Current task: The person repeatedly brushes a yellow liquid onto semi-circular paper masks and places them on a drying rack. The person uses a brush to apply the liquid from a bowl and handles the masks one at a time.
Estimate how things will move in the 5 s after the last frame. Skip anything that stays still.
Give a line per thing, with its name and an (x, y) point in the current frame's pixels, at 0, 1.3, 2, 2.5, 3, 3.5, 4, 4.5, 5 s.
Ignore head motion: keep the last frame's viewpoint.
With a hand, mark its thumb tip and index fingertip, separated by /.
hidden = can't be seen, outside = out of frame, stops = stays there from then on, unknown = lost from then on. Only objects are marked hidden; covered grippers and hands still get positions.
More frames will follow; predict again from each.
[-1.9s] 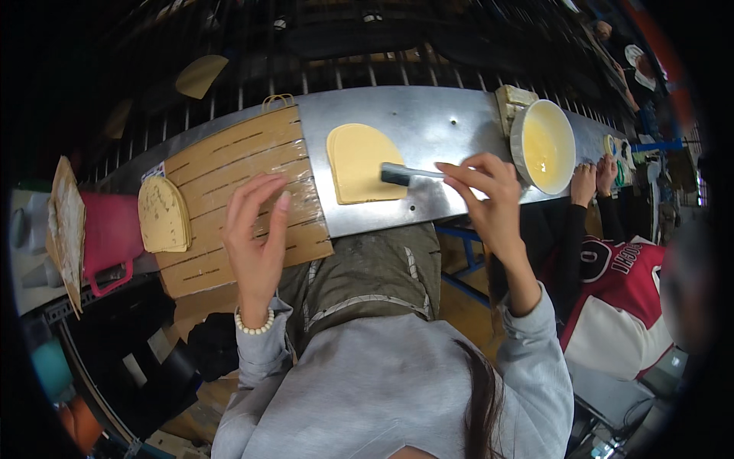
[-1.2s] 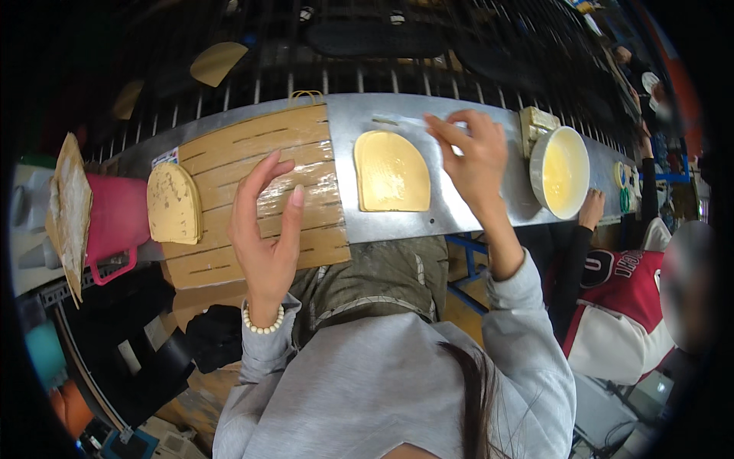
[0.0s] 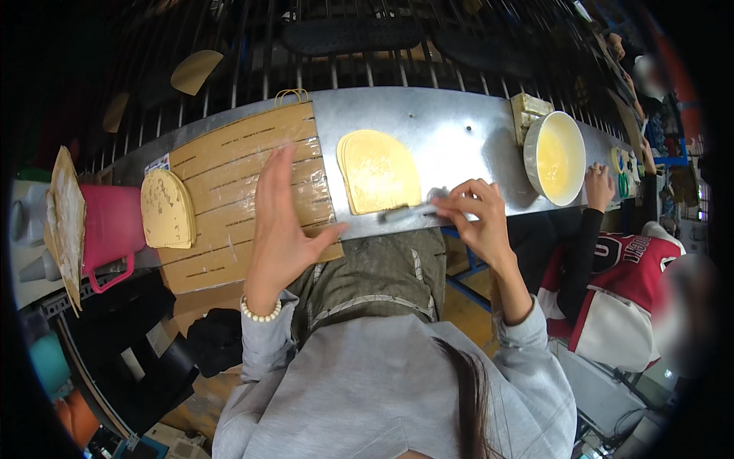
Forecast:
gray toothbrush with black bristles: (422, 209) (449, 200) (421, 117) (428, 182) (407, 145) (440, 140) (483, 189) (454, 187) (463, 183)
left hand: (339, 222)/(288, 141) (361, 208)/(331, 120) (367, 213)/(331, 119) (365, 213)/(329, 119) (365, 211)/(332, 114) (367, 207)/(318, 112) (379, 211)/(338, 111) (410, 197)/(342, 137) (405, 195)/(353, 139)
right hand: (448, 212)/(437, 201) (464, 205)/(458, 196) (440, 130)/(431, 120) (454, 178)/(447, 169) (427, 152)/(420, 139) (457, 153)/(457, 140) (445, 195)/(433, 187) (424, 205)/(415, 192) (426, 206)/(417, 201)

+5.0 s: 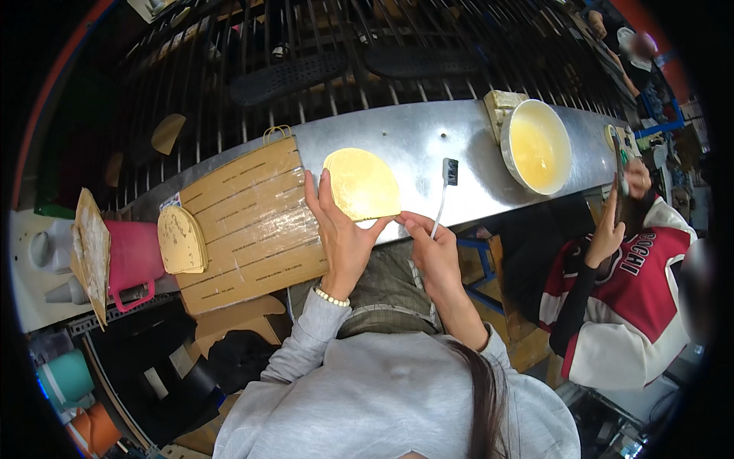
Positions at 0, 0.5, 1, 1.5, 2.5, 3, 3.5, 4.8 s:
gray toothbrush with black bristles: (444, 195) (444, 190) (444, 186) (437, 180) (425, 188) (432, 172) (412, 194) (467, 167)
yellow semi-circular piece: (362, 184) (363, 185) (364, 184) (364, 182) (364, 186) (350, 188) (346, 189) (266, 78)
left hand: (387, 215)/(323, 170) (389, 215)/(323, 168) (389, 214)/(323, 165) (397, 224)/(314, 167) (361, 219)/(377, 152) (357, 226)/(365, 174) (353, 235)/(359, 185) (279, 93)/(270, 57)
right hand: (408, 223)/(401, 219) (405, 221)/(401, 217) (403, 212)/(395, 208) (400, 207)/(399, 202) (397, 204)/(392, 192) (378, 201)/(376, 195) (372, 207)/(369, 205) (438, 192)/(436, 183)

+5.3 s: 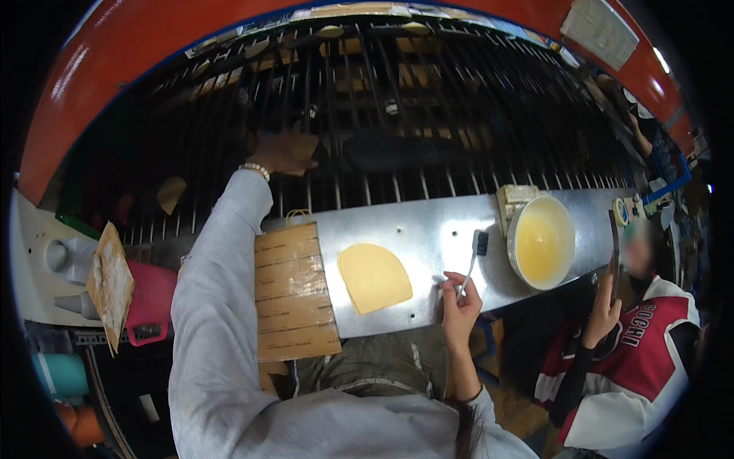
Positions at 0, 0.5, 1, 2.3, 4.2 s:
gray toothbrush with black bristles: (473, 262) (446, 278) (496, 260) (480, 259) (574, 267)
yellow semi-circular piece: (298, 153) (284, 144) (293, 144) (230, 170) (230, 170)
left hand: (313, 168)/(299, 125) (322, 165)/(311, 140) (325, 169)/(331, 156) (274, 95)/(338, 94) (215, 313)/(259, 121)
right hand: (445, 285)/(444, 277) (456, 277)/(454, 268) (467, 284)/(467, 273) (454, 284)/(453, 273) (583, 282)/(579, 268)

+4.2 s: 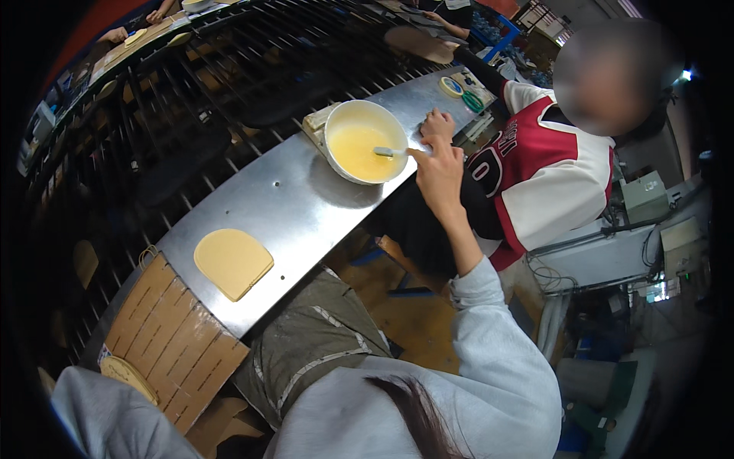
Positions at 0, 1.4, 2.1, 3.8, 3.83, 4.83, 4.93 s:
gray toothbrush with black bristles: (401, 153) (447, 110) (454, 110) (281, 262) (271, 251) (290, 270) (304, 256)
right hand: (418, 160)/(407, 150) (451, 128)/(436, 135) (470, 121)/(459, 139) (299, 232)/(279, 236) (299, 228)/(279, 233) (314, 251)/(297, 252) (325, 239)/(311, 239)

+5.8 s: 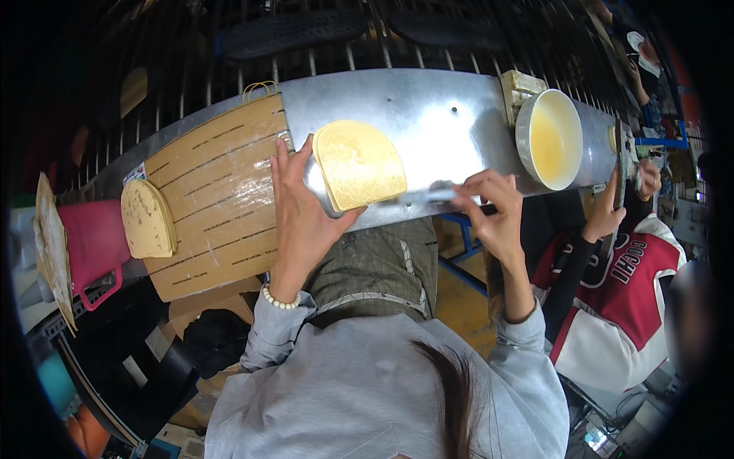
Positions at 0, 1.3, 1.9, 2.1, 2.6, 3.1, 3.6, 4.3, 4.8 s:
gray toothbrush with black bristles: (442, 195) (377, 148) (437, 134) (421, 173) (407, 125) (472, 130) (409, 117) (447, 184) (457, 186)
left hand: (358, 203)/(305, 142) (359, 209)/(308, 147) (357, 209)/(306, 145) (357, 207)/(307, 145) (359, 209)/(311, 145) (355, 213)/(303, 150) (351, 209)/(319, 125) (389, 197)/(319, 144) (387, 194)/(320, 143)
right hand: (455, 199)/(454, 191) (405, 146)/(401, 140) (452, 153)/(451, 146) (442, 180)/(439, 175) (430, 134)/(427, 126) (444, 148)/(440, 141) (396, 115)/(387, 115) (414, 199)/(402, 187) (418, 197)/(399, 196)

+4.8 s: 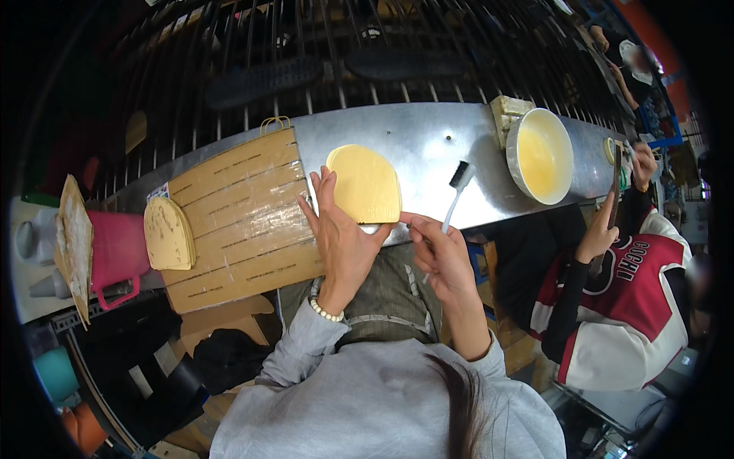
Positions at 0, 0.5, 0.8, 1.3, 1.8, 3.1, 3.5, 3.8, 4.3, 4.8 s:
gray toothbrush with black bristles: (452, 205) (452, 202) (449, 200) (451, 189) (482, 198) (469, 186) (478, 165) (463, 181) (247, 187) (253, 211)
yellow semi-circular piece: (365, 185) (364, 184) (362, 181) (237, 80) (256, 82) (193, 94) (183, 104) stops
left hand: (390, 218)/(328, 172) (367, 238)/(323, 132) (366, 230)/(355, 114) (260, 117)/(209, 34) (258, 112)/(251, 47) (239, 107)/(243, 69) (279, 41)/(287, 24) (359, 204)/(385, 194) (245, 196)/(262, 156) (252, 222)/(267, 184)
right hand: (416, 218)/(400, 218) (411, 215)/(400, 207) (414, 208)/(397, 197) (418, 199)/(397, 190) (454, 201)/(436, 196) (440, 192)/(428, 188) (468, 192)/(460, 167) (457, 208)/(432, 191) (555, 452)/(582, 453) unknown

